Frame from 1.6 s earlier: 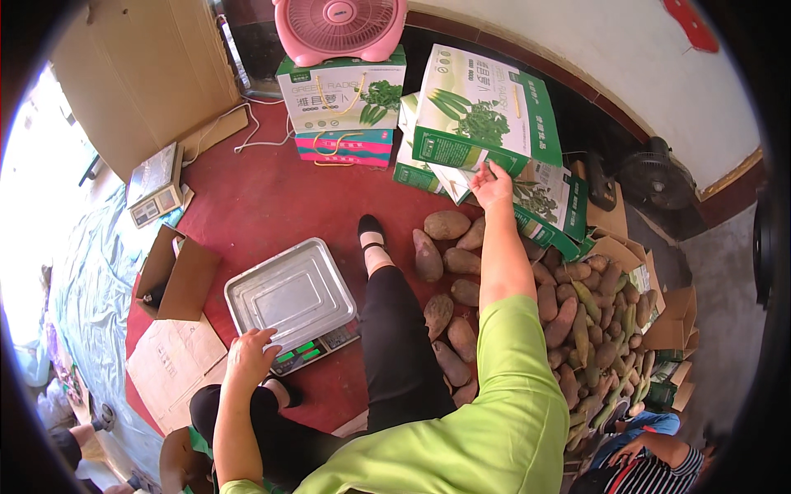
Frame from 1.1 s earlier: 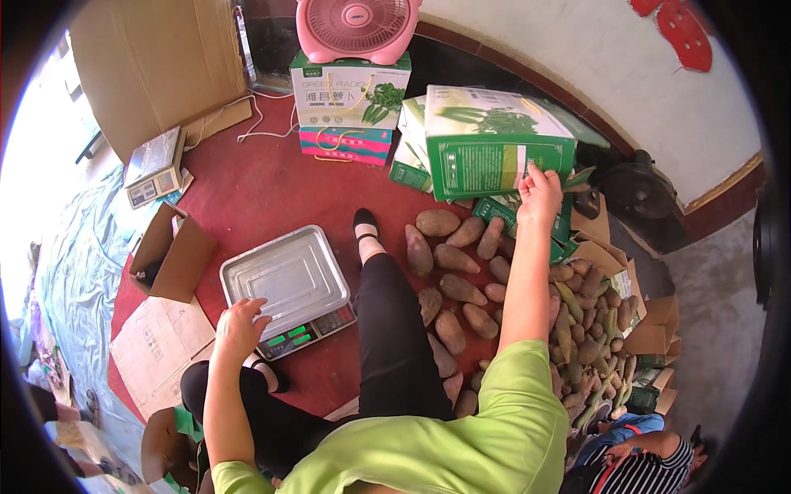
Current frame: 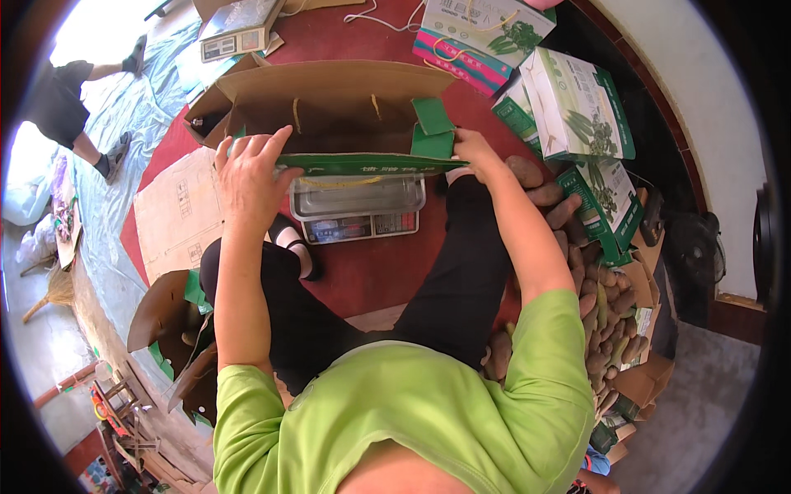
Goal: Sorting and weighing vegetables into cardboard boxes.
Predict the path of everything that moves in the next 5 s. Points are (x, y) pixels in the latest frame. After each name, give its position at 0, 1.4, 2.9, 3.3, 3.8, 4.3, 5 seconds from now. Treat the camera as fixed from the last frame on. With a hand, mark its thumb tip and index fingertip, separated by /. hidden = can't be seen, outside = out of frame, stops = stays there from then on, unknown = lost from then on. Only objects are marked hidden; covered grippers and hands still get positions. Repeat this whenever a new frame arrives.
green and white cardboard gift box: (340, 133) (349, 125) (334, 127) (349, 146) (353, 147) (345, 149) (349, 142)
brown radish: hidden (500, 355) (497, 339) (511, 295) (491, 135) hidden hidden
left hand: (290, 171)/(286, 133) (269, 144)/(267, 133) (258, 143)/(254, 132) (282, 159)/(284, 150) (292, 167)/(293, 160) (292, 174)/(292, 168) (271, 165)/(271, 155)
right hand: (446, 147)/(438, 138) (477, 327)/(476, 327) (494, 345)/(496, 348) (520, 311)/(523, 308) (518, 159)/(518, 130) (379, 127)/(375, 118) (504, 330)/(505, 329)

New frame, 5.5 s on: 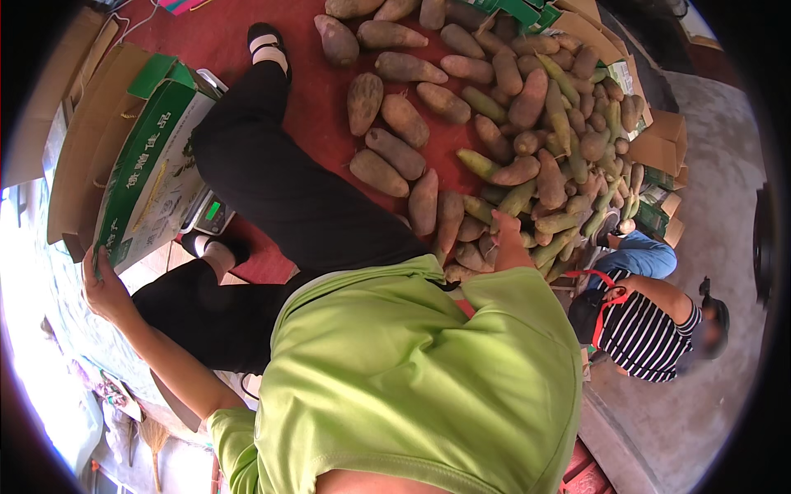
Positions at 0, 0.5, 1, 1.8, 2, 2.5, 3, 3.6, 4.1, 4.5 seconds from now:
green and white cardboard gift box: (134, 167) (130, 166) (132, 165) (125, 177) (119, 178) (131, 194) (130, 163) (129, 161) (127, 165) (124, 172)
long green radish: (515, 200) (499, 192) (480, 160) (348, 82) (187, 45) (79, 212) hidden hidden hidden hidden
brown radish: (515, 172) (515, 172) (515, 172) (515, 172) (515, 172) (515, 172) (515, 172) (515, 172) (515, 172) (454, 109)
right hand: (494, 211)/(503, 218) (486, 185)/(486, 194) (490, 160)/(478, 168) (386, 93)/(386, 81) (269, 42)/(268, 8) (100, 177)/(93, 168) (215, 86)/(204, 83) (469, 161)/(475, 148) (480, 166)/(503, 150) (468, 161)/(488, 150)

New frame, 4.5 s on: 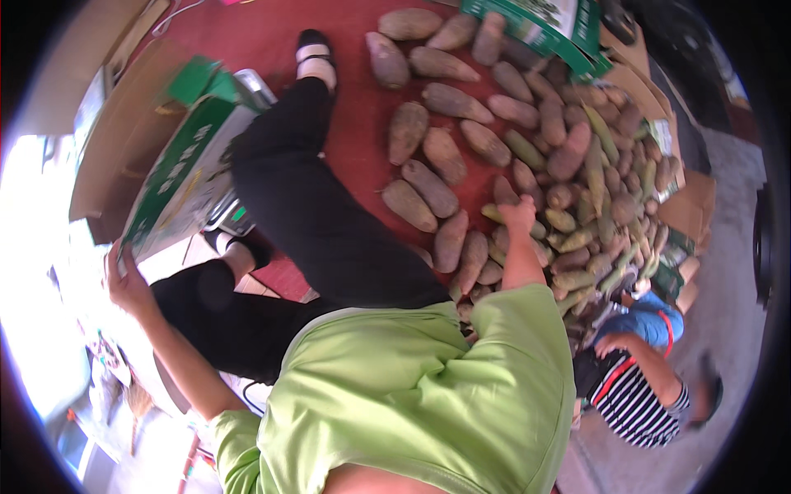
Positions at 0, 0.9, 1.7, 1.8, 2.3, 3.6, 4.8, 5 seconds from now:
green and white cardboard gift box: (161, 161) (152, 177) (167, 153) (166, 151) (168, 151) (159, 167) (159, 161) (164, 154)
brown radish: (506, 194) (278, 146) hidden hidden hidden hidden hidden hidden
thick green radish: hidden hidden hidden (519, 208) (519, 208) (476, 159) hidden hidden
right hand: (504, 207)/(525, 199) (459, 116)/(465, 101) (354, 117)/(355, 106) (375, 147)/(376, 136) (457, 199)/(455, 191) (482, 177)/(497, 149) (178, 155)/(166, 144) (320, 125)/(317, 107)

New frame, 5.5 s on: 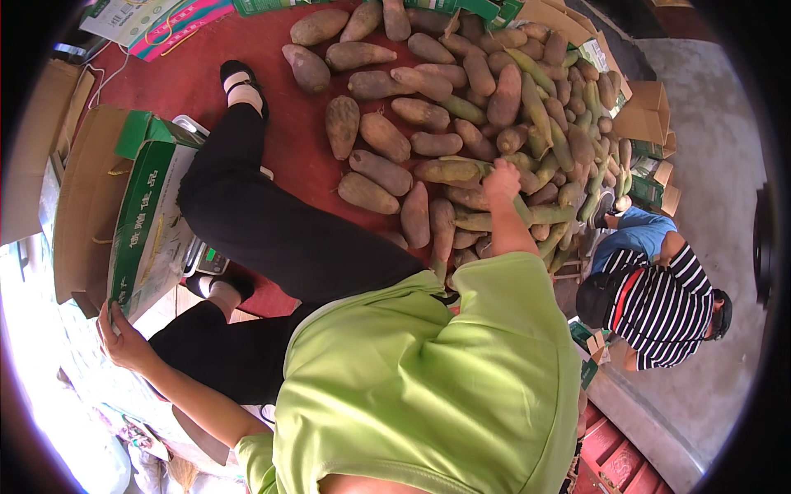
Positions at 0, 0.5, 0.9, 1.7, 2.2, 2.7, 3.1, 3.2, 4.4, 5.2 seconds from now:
green and white cardboard gift box: (124, 216) (125, 215) (122, 223) (107, 246) (112, 255) (121, 217) (126, 212) (125, 213) (115, 224) (103, 243)
curved green radish: (520, 207) (505, 188) (494, 187) (28, 201) (83, 258) hidden hidden hidden (166, 223) (166, 223)
brown radish: (436, 143) (436, 143) (436, 143) (436, 143) (436, 143) (436, 143) (436, 143) (436, 143) (442, 137) (136, 121)
right hand: (492, 174)/(496, 162) (507, 208)/(519, 194) (501, 206)/(519, 192) (116, 142)/(99, 68) (110, 243)/(87, 221) (177, 165)/(164, 157) (397, 158)/(396, 148) (410, 159)/(409, 149) (441, 140)/(446, 118) (97, 181)/(80, 126)

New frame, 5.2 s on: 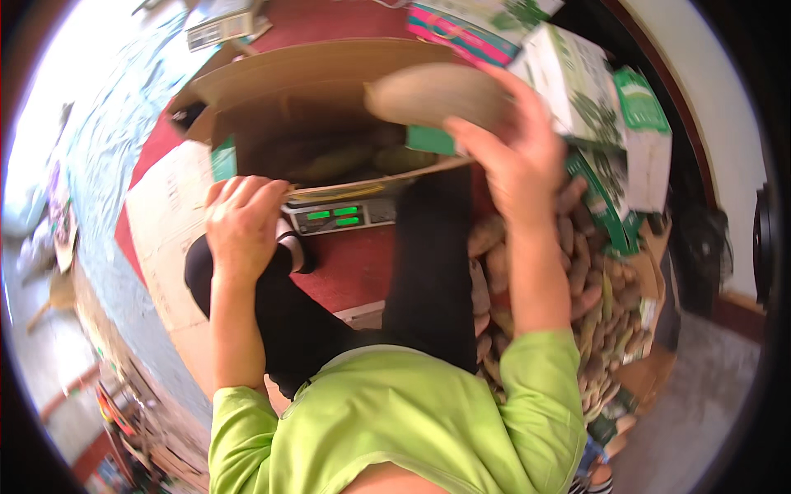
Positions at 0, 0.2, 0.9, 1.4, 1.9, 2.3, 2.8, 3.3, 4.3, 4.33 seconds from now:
green and white cardboard gift box: (328, 130) (317, 132) (341, 126) (344, 127) (350, 123) (341, 126) (321, 134) (317, 138) (348, 136) (350, 136)
brown radish: (439, 96) (311, 115) hidden hidden (305, 141) (305, 141) (305, 141) hidden hidden hidden
reddish-brown radish: (526, 268) (526, 268) (526, 268) (526, 268) (525, 261) (533, 246) (533, 148) (340, 153) hidden hidden
left hand: (278, 197)/(280, 188) (267, 195)/(269, 187) (257, 184)/(257, 176) (248, 187)/(249, 179) (270, 193)/(272, 184) (285, 196)/(277, 191) (290, 196)/(279, 194) (281, 194)/(277, 188) (261, 174)/(265, 167) (261, 174)/(265, 167)
right hand: (453, 126)/(485, 75) (362, 108)/(397, 62) (508, 252)/(514, 243) (533, 251)/(549, 235) (524, 253)/(536, 247) (532, 249)/(548, 238) (554, 172)/(575, 152) (392, 112)/(414, 81) (489, 263)/(493, 260) (490, 263)/(495, 260)

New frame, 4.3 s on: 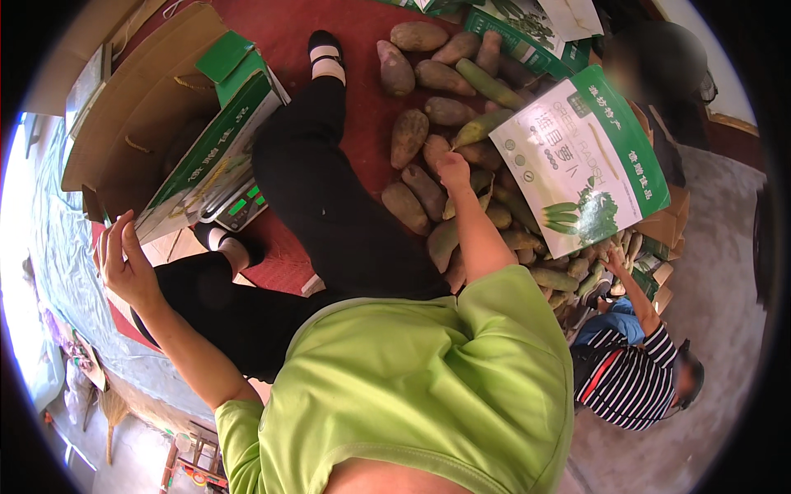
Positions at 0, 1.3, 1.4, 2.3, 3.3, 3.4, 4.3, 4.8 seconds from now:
green and white cardboard gift box: (578, 161) (576, 152) (578, 155) (573, 146) (377, 52) (378, 54) (412, 64) (412, 60)
green and white cardboard gift box: (571, 17) (571, 17) (571, 17) (571, 17) (571, 17) (571, 17) (571, 17) outside
left hand: (125, 223)/(128, 214) (121, 218)/(124, 209) (123, 217)/(128, 208) (128, 224)/(126, 215) (399, 102)/(429, 20) (395, 104)/(423, 22) (403, 107)/(447, 61) (408, 96)/(452, 63)
right hand: (437, 162)/(441, 157) (618, 217)/(619, 214) (620, 217)/(621, 214) (631, 155)/(631, 153) (494, 52)/(492, 38) outside (558, 51)/(566, 40) outside

